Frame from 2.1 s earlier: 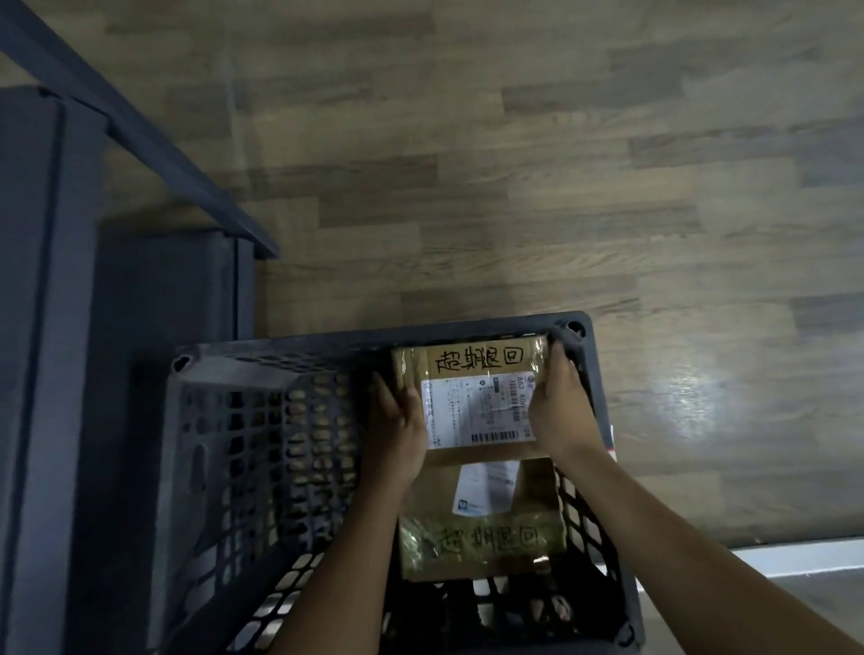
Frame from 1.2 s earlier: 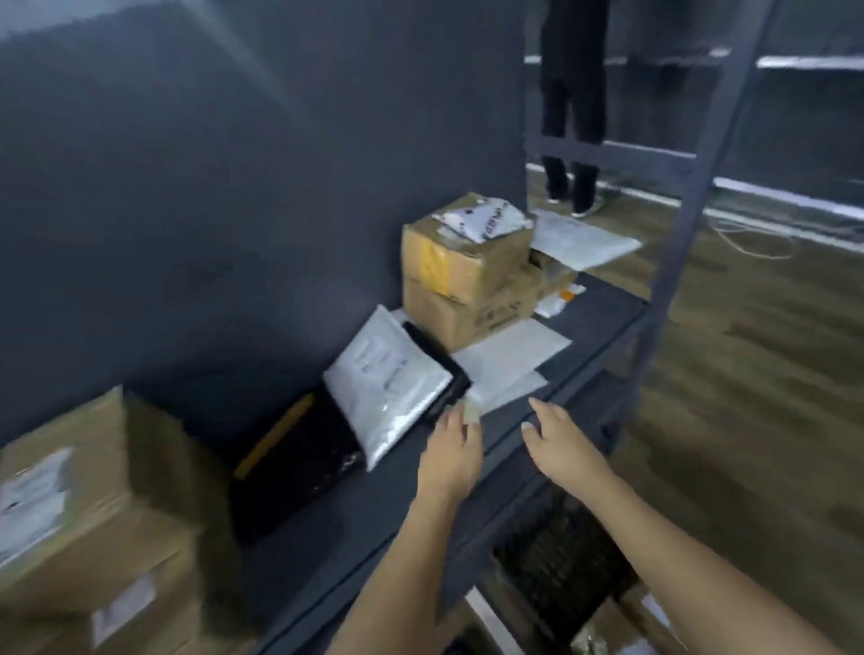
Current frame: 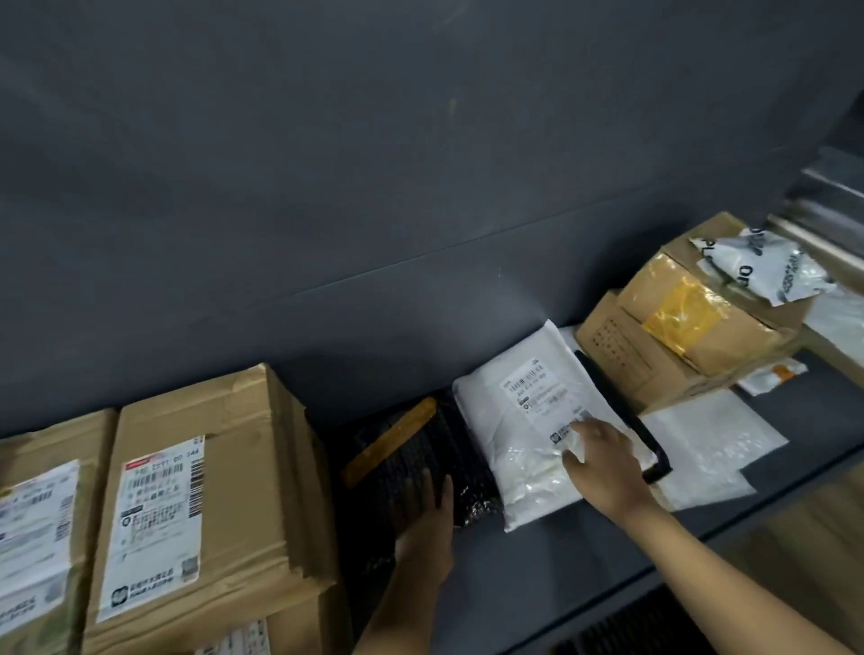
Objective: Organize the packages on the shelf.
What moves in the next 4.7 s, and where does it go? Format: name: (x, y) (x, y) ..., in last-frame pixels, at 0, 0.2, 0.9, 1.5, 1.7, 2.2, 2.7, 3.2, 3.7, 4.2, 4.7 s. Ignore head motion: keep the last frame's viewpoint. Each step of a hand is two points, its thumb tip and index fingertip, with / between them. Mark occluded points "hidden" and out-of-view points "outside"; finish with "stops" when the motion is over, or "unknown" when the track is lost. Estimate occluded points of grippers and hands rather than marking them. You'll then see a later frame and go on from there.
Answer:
black bubble mailer with orange tape: (409, 466) (409, 466) (409, 385) (459, 403) (433, 372) (391, 330) (345, 400) (171, 478) (148, 491) (118, 502) (97, 509)
left hand: (435, 534)/(441, 471) (435, 535)/(436, 473) (298, 370)/(294, 352) (385, 408)/(374, 374) (351, 399)/(348, 382) (317, 394)/(307, 383) (254, 452)/(241, 450) outside (92, 576)/(91, 541) (80, 559)/(69, 507) (444, 468)/(416, 389)
right hand: (564, 450)/(572, 419) (554, 439)/(557, 409) (505, 406)/(494, 372) (494, 305)/(467, 290) (502, 267)/(489, 202) (500, 373)/(483, 320) (425, 425)/(418, 378) (232, 492)/(247, 419) (153, 506)/(170, 443) (148, 508)/(183, 445) (477, 437)/(496, 389)

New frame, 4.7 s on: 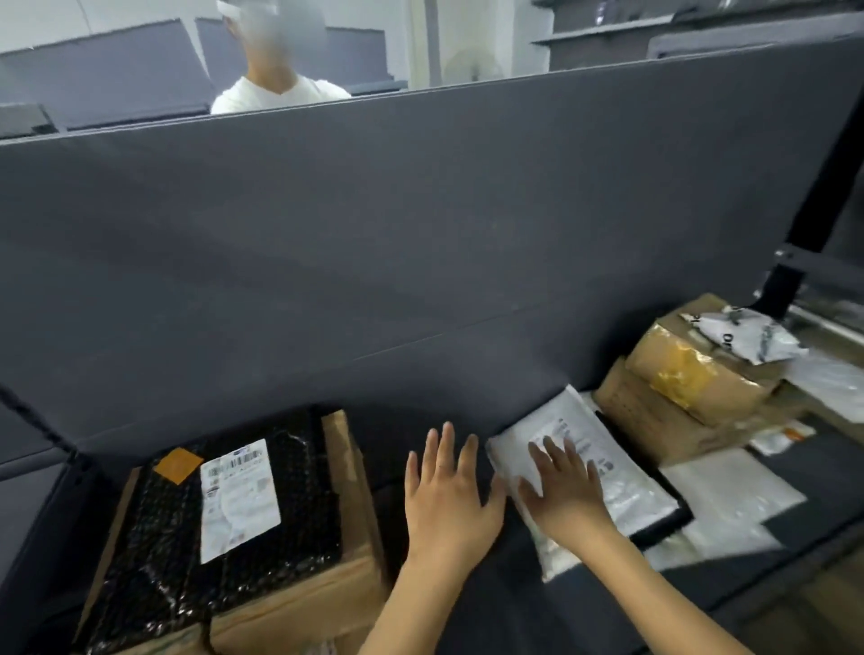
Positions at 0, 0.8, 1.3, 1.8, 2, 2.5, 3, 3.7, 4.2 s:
white padded mailer with shipping label: (583, 475) (540, 510) (522, 528) (531, 438) (525, 418) (519, 381) (500, 384) (510, 413) (505, 404)
left hand: (499, 473)/(469, 424) (538, 514)/(502, 489) (554, 544)/(545, 520) (490, 429)/(490, 420) (480, 409)/(478, 398) (473, 393)/(462, 374) (423, 375)/(424, 361) (424, 388)/(433, 385) (430, 395)/(436, 377)
right hand: (517, 470)/(530, 432) (580, 493)/(593, 503) (546, 508)/(544, 498) (579, 396)/(563, 392) (586, 372)/(560, 373) (606, 333)/(567, 333) (590, 330)/(555, 328) (571, 357)/(568, 313) (570, 363)/(572, 311)

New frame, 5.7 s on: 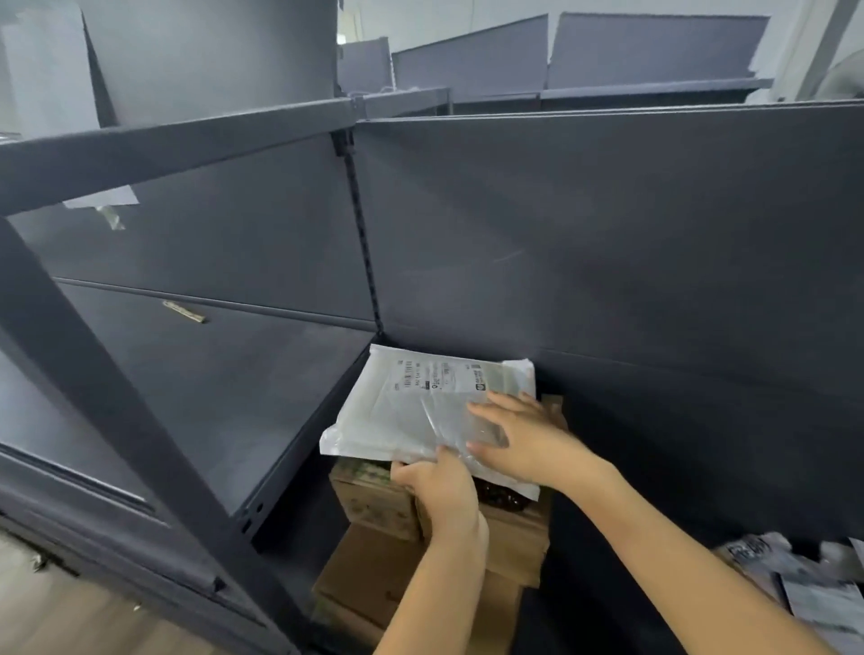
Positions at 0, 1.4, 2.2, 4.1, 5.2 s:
white padded mailer with shipping label: (432, 409) (458, 407) stops
slim black plastic package with white label: hidden outside outside (730, 464) (415, 618)
left hand: (450, 451)/(405, 450) outside/(857, 627) (747, 621)/(736, 609) (624, 337)/(671, 329) (322, 631)/(334, 624)
right hand: (464, 439)/(467, 397) outside outside (758, 551)/(756, 530) (487, 604)/(488, 588)

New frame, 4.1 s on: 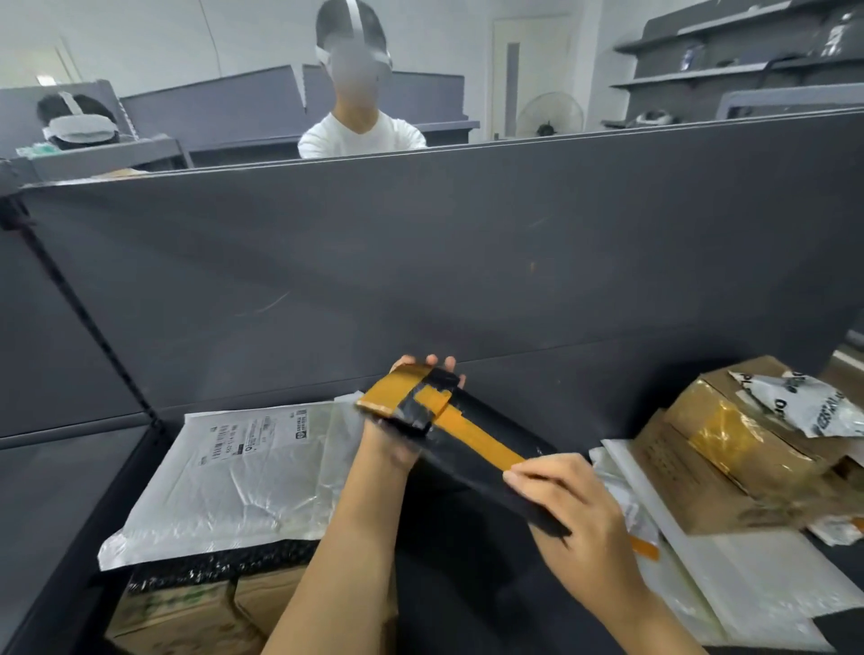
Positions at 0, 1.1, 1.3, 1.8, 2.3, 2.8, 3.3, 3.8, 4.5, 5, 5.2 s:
slim black plastic package with white label: (459, 439) outside outside outside outside hidden hidden hidden hidden hidden hidden
white pouch with orange stripe and handwriting: (635, 520) (635, 520) (635, 520) (635, 520) (635, 520) (635, 520) (622, 452) (618, 492) (594, 499) (613, 499) (619, 496)
left hand: (391, 352)/(425, 334) outside outside outside (513, 484)/(513, 474) (575, 523)/(574, 514) (552, 531)/(550, 519) (569, 502)/(536, 479) (506, 477)/(517, 480) (575, 539)/(577, 521) (601, 560)/(606, 527)
right hand: (513, 493)/(504, 479) outside/(346, 649) outside (379, 617)/(394, 639) (529, 504)/(529, 520) (675, 588)/(664, 580) (635, 530)/(637, 524) (629, 477)/(642, 472) (648, 568)/(633, 517) (621, 554)/(622, 529) (645, 569)/(643, 546)

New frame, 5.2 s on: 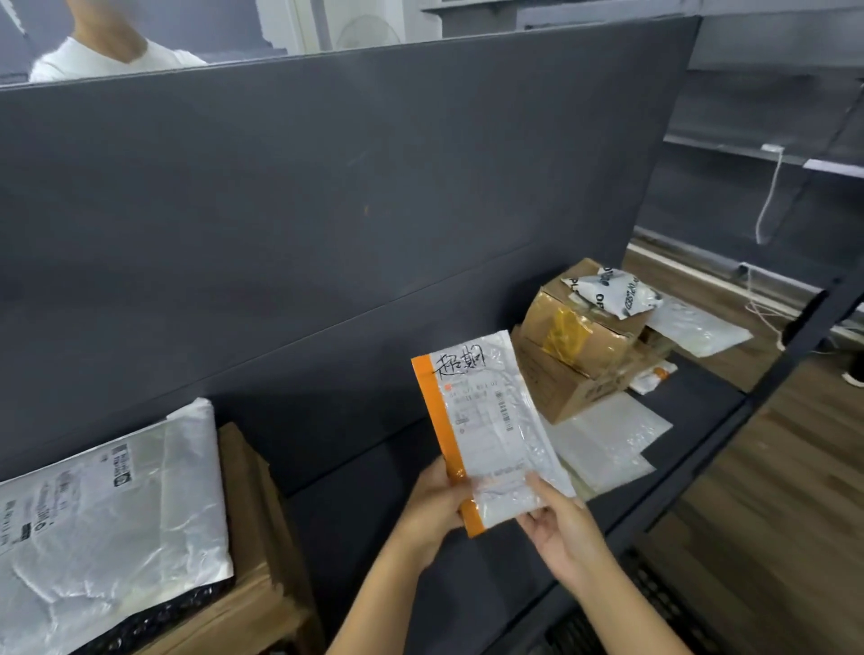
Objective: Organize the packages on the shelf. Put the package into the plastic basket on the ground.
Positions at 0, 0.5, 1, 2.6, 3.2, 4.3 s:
white pouch with orange stripe and handwriting: (489, 429) (522, 468) (687, 531) outside (716, 619) hidden
left hand: (489, 481)/(489, 449) (487, 502)/(486, 483) (645, 560)/(655, 530) outside (709, 580)/(683, 559) (589, 315)/(527, 309)
right hand: (525, 475)/(521, 453) (556, 528)/(553, 507) (728, 609)/(737, 573) outside (743, 617)/(754, 599) (619, 299)/(643, 285)

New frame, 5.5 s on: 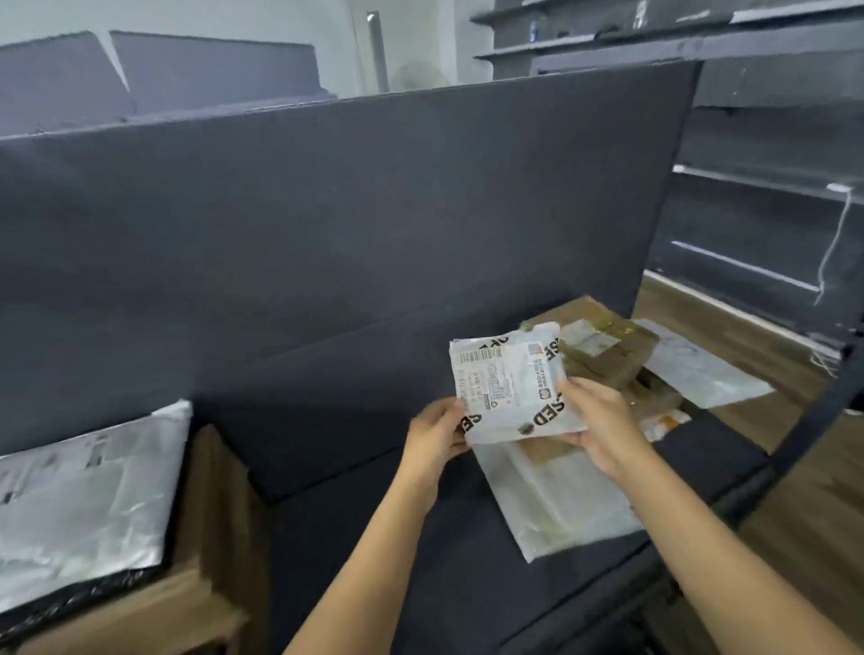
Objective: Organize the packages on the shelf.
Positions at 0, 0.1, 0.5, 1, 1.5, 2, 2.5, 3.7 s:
small white pouch with black lettering: (516, 385) (488, 410) (407, 476) (335, 481) (365, 494) (367, 473) (320, 595) outside
left hand: (463, 402)/(473, 403) (434, 440)/(444, 437) (321, 532)/(338, 520) (254, 536)/(270, 525) (280, 540)/(301, 548) (278, 500)/(296, 491) outside outside
right hand: (558, 383)/(544, 384) (529, 417)/(514, 419) (402, 465)/(404, 454) (342, 502)/(321, 511) (376, 505)/(358, 514) (375, 466)/(368, 484) (301, 555)/(309, 568) outside

